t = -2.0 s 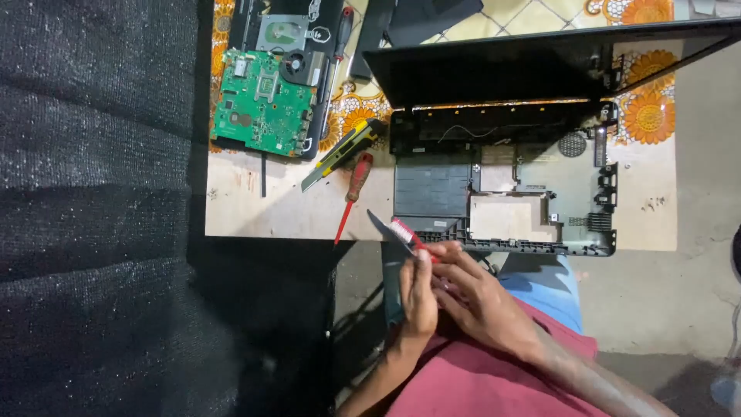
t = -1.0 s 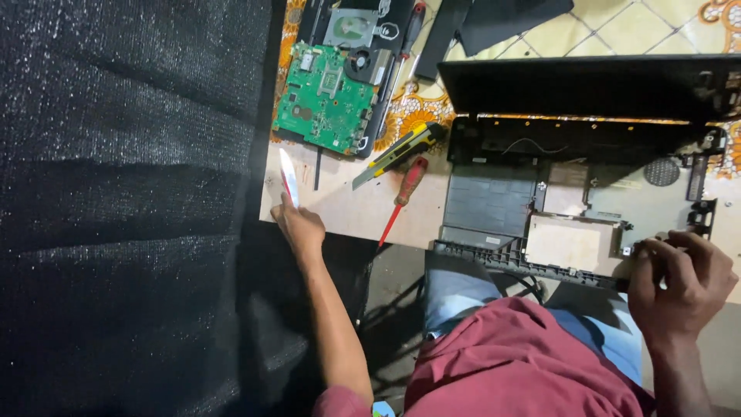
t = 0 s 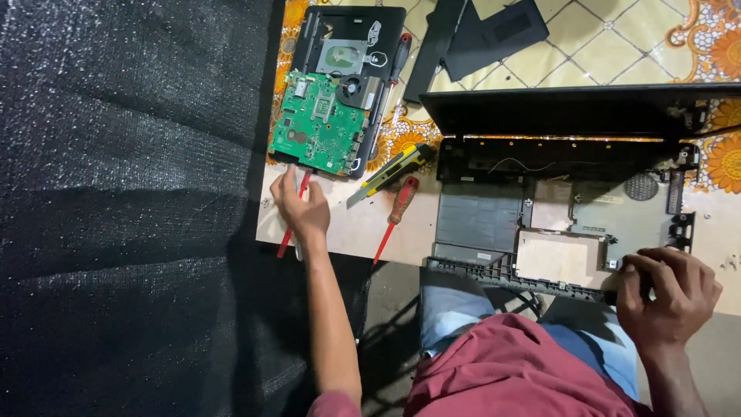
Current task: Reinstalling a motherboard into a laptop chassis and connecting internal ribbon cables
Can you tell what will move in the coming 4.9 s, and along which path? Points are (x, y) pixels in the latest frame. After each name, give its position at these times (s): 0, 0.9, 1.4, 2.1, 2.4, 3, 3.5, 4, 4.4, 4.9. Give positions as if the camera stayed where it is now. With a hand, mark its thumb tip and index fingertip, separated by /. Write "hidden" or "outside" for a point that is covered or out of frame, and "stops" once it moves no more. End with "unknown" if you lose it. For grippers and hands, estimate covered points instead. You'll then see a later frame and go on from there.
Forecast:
green motherboard with fan: (322, 122) (315, 129) (307, 189) (533, 248) (578, 262) (579, 289) (576, 275) (597, 266) (631, 261) (655, 265)
left hand: (312, 184)/(296, 167) (312, 169)/(299, 158) (305, 255)/(281, 233) (467, 314)/(452, 276) (498, 330)/(487, 278) (475, 285)/(472, 248) (471, 283)/(463, 247) (494, 275)/(483, 238) (518, 258)/(510, 221) (523, 252)/(524, 229)
right hand: (636, 264)/(630, 262) (634, 272)/(634, 266) (639, 273)/(639, 267) (538, 355)/(575, 295) (599, 330)/(608, 297) (616, 323)/(613, 288) (617, 322)/(641, 284) (634, 304)/(671, 269) (659, 288)/(696, 263) (660, 290)/(685, 267)

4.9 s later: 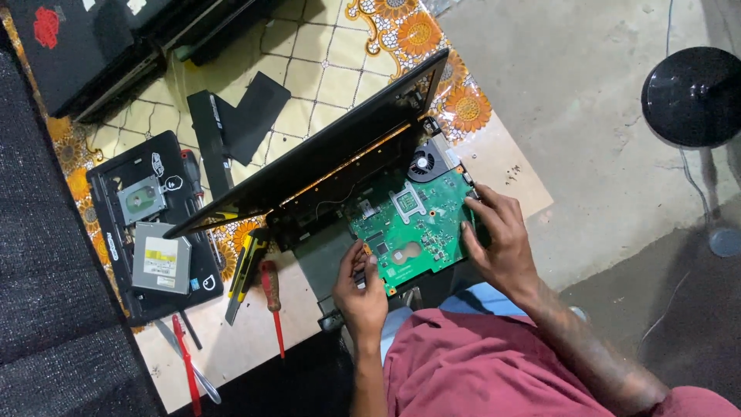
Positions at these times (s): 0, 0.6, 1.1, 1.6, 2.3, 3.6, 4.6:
left hand: (373, 258)/(362, 241) (371, 252)/(360, 243) (371, 255)/(354, 243) (396, 261)/(364, 239) (419, 268)/(367, 236) stops
right hand: (464, 221)/(463, 196) (460, 231)/(457, 210) (464, 230)/(461, 204) (467, 211)/(476, 178) (463, 187)/(469, 167) (465, 191)/(471, 162) (471, 193)/(478, 183)

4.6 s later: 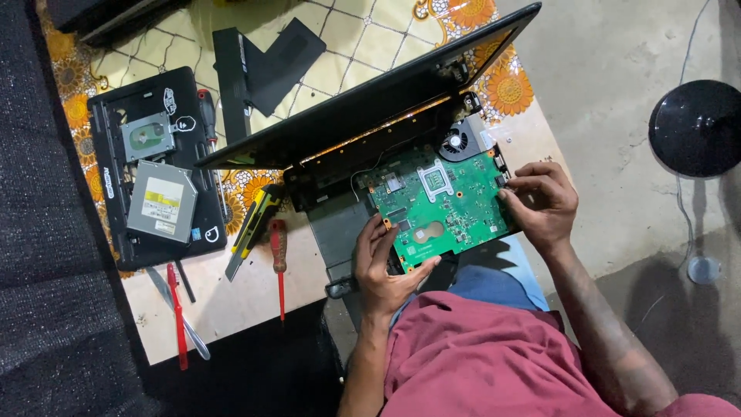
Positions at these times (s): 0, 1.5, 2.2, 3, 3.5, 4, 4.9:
green motherboard with fan: (439, 202) (459, 229) (448, 204) stops
left hand: (441, 254)/(398, 226) (426, 281)/(403, 248) (440, 257)/(402, 226) (443, 254)/(409, 228) (442, 253)/(406, 225) (444, 256)/(411, 238) (440, 261)/(410, 243)
right hand: (500, 190)/(510, 181) (538, 224)/(545, 218) (519, 196)/(522, 192) (441, 148)/(441, 148) (491, 153)/(484, 133) (521, 210)/(525, 196) (518, 210)/(520, 196)

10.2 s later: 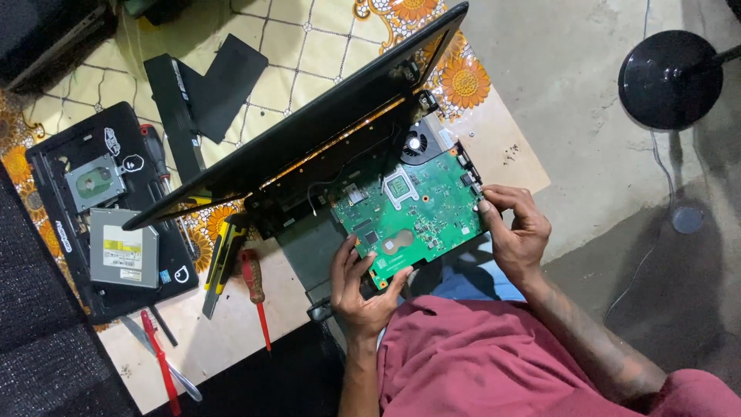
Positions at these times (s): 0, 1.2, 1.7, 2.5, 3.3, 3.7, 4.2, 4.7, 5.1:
left hand: (411, 265)/(375, 253) (410, 266)/(381, 259) (406, 261)/(376, 253) (408, 262)/(386, 258) (403, 253)/(385, 249) (403, 252)/(387, 247) (399, 255)/(386, 246) (379, 245)/(369, 239) (379, 247)/(371, 244)
right hand: (479, 200)/(484, 192) (481, 199)/(485, 191) (477, 197)/(480, 191) (482, 196)/(473, 169) (449, 146)/(457, 144) (442, 129)/(444, 121) (470, 133)/(458, 126) (515, 173)/(506, 161) (483, 204)/(488, 191)

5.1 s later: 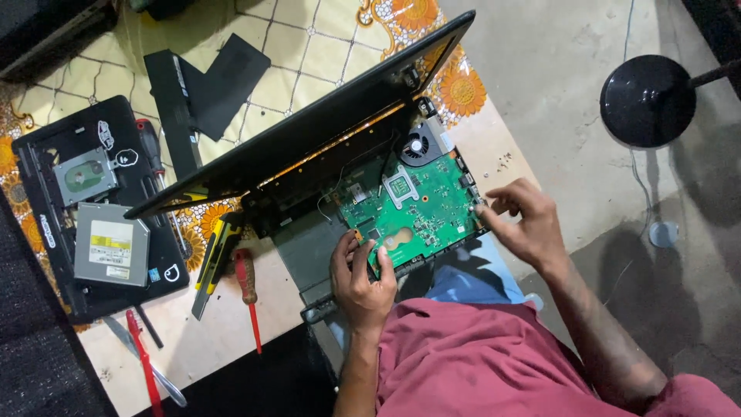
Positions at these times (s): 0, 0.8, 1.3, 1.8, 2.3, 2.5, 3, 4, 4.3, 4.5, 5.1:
green motherboard with fan: (408, 207) (410, 206) (412, 201) (414, 200) (415, 201) (415, 202) (417, 196) stops
black Toshiba laptop with open chassis: (343, 161) (343, 161) (343, 161) (343, 161) (343, 161) (343, 161) (343, 161) (341, 145) stops
left hand: (380, 247)/(373, 243) (380, 248)/(376, 244) (381, 252)/(368, 238) (382, 249)/(374, 241) (384, 250)/(375, 241) (385, 248)/(376, 241) (367, 248)/(357, 238) (192, 63)/(197, 84) unknown
right hand: (482, 208)/(487, 195) (477, 208)/(482, 201) (486, 210)/(490, 201) (486, 208)/(491, 198) (487, 210)/(491, 202) (487, 208)/(492, 201) (488, 208)/(493, 201) (485, 204)/(490, 189) (486, 206)/(491, 192) (486, 202)/(493, 184) (403, 258)/(394, 224)

